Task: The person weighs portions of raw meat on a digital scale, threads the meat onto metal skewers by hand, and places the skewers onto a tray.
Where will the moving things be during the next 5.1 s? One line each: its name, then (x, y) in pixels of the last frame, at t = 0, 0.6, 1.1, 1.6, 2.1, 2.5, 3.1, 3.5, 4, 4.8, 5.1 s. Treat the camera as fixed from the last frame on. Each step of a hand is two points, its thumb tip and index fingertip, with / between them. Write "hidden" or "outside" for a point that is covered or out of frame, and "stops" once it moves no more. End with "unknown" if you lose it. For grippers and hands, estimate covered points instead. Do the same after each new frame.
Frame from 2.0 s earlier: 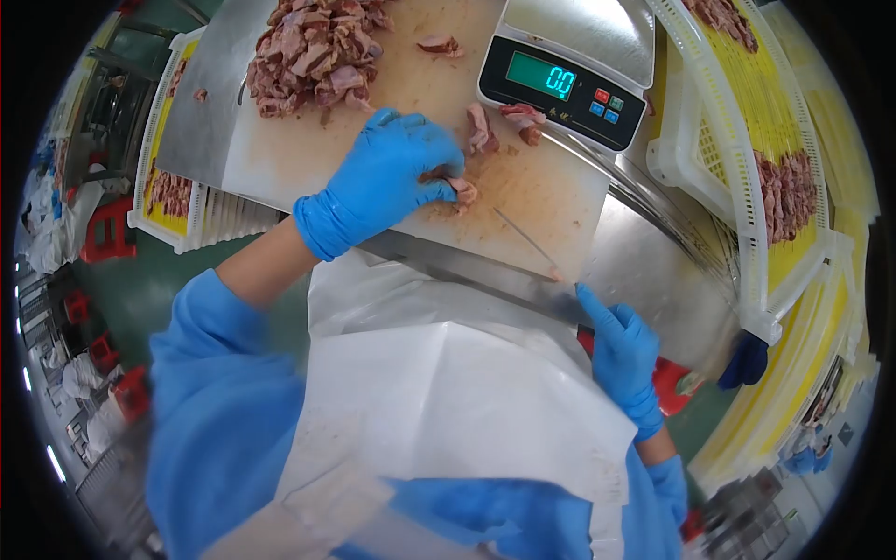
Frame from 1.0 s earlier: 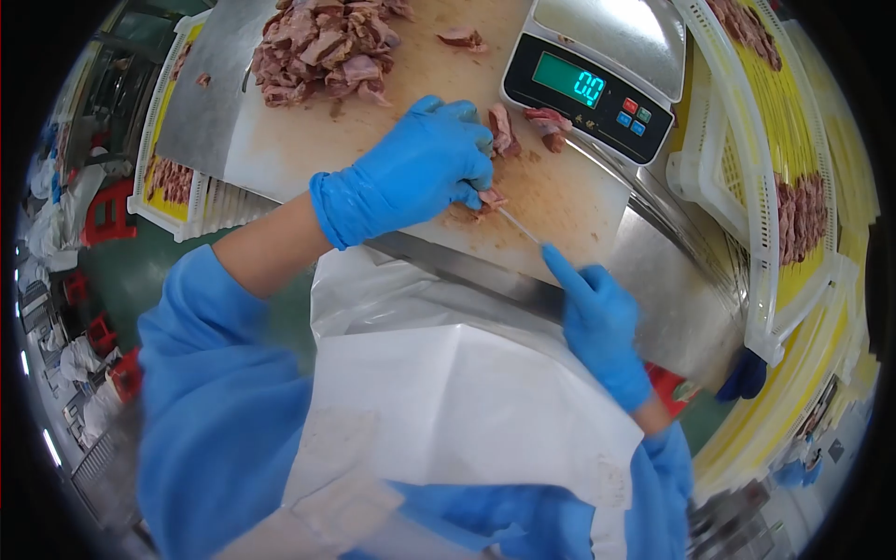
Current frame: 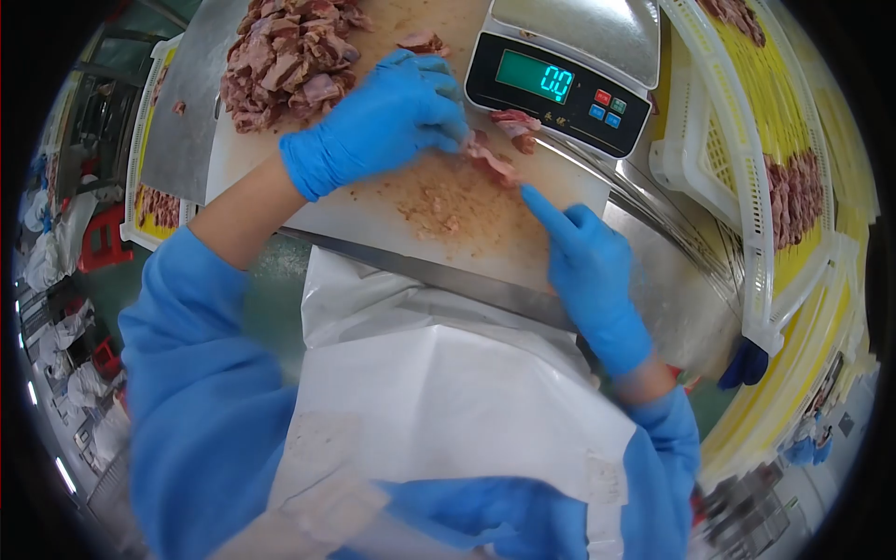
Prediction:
metal skewer: (486, 160) (541, 217) (562, 257) (539, 232) (522, 216) (531, 190) (501, 116) (573, 49) hidden hidden hidden
small pink meat piece: (500, 169) (567, 248) (592, 288) (570, 257) (558, 245) (575, 236) (548, 199) (621, 117) hidden hidden hidden
long pink meat piece: (475, 146) (541, 216) (563, 255) (537, 228) (525, 217) (549, 209) (523, 167) (580, 60) hidden hidden hidden
red and pink meat piece: (517, 127) (509, 131) (492, 196) (495, 200) (489, 194) (517, 182) hidden hidden hidden hidden hidden
dark red fatty meat piece: hidden hidden hidden hidden hidden hidden hidden hidden hidden outside (592, 12)
left hand: (443, 146)/(452, 137) (509, 139)/(520, 122) (473, 190)/(497, 167) (471, 198)/(488, 193) (465, 192)/(484, 187) (458, 144)/(450, 82) outside/(457, 66) outside outside outside outside
right hand: (557, 239)/(527, 191) (596, 312)/(585, 267) (619, 341)/(606, 306) (613, 303)/(591, 274) (597, 293)/(577, 260) (590, 287)/(584, 252) (599, 306)/(590, 248) (681, 247)/(677, 172) (791, 61)/(784, 43) (802, 282)/(806, 246) (717, 298)/(717, 266)

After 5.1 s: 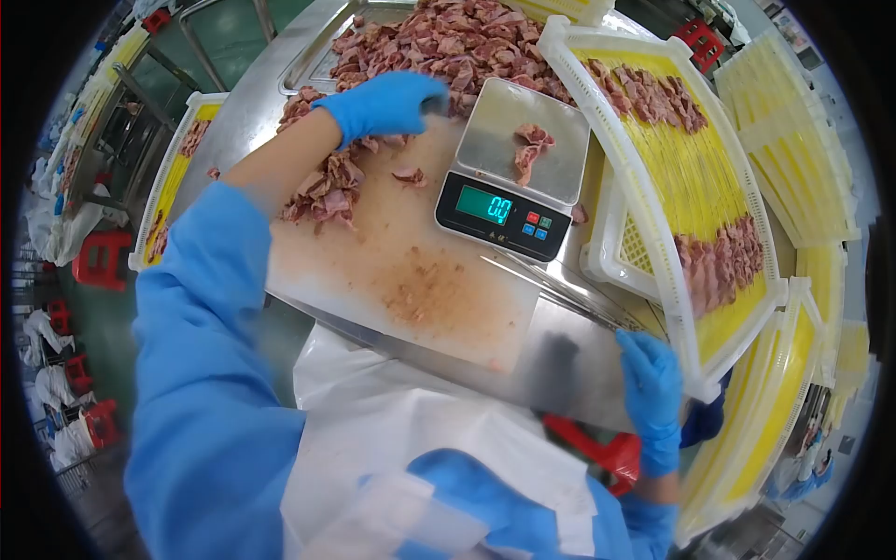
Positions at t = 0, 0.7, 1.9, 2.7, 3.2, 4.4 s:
small meat scrap: (409, 176) (409, 176) (421, 154) hidden hidden hidden
dark red fatty meat piece: (531, 147) (531, 147) (531, 147) (540, 142) (465, 284) (465, 284)
metal skewer: hidden hidden hidden (577, 293) (497, 332) (468, 308)
left hand: (426, 131)/(441, 109) (455, 79)/(462, 69) (415, 167)/(422, 155) (551, 157)/(550, 114) (430, 286)/(447, 265) (425, 300)/(431, 292)
right hand: (631, 359)/(625, 333) (587, 333)/(593, 302) (610, 321)/(609, 305) (623, 327)/(630, 305) (554, 399)/(540, 367) (524, 348)/(492, 321)

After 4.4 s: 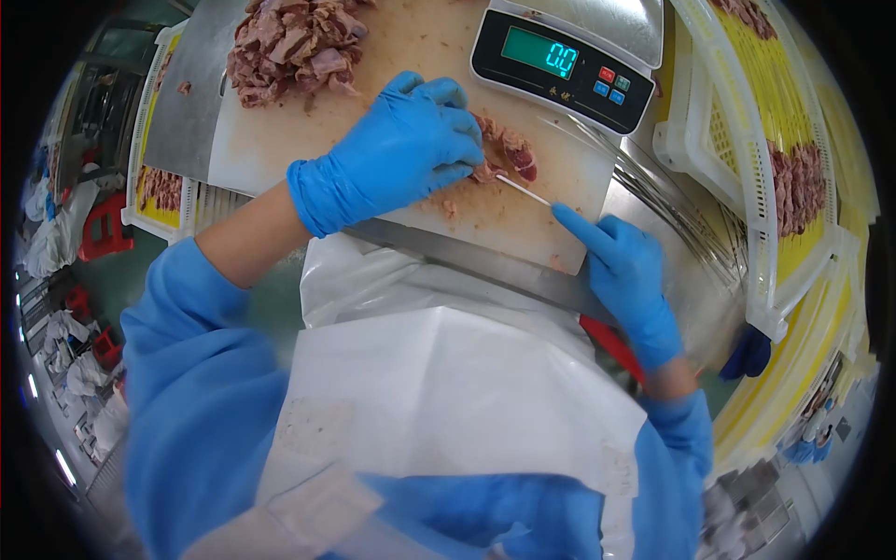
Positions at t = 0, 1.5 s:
left hand: (461, 177)/(470, 165) (433, 162)/(442, 145)
right hand: (594, 246)/(555, 206) (620, 286)/(588, 242)

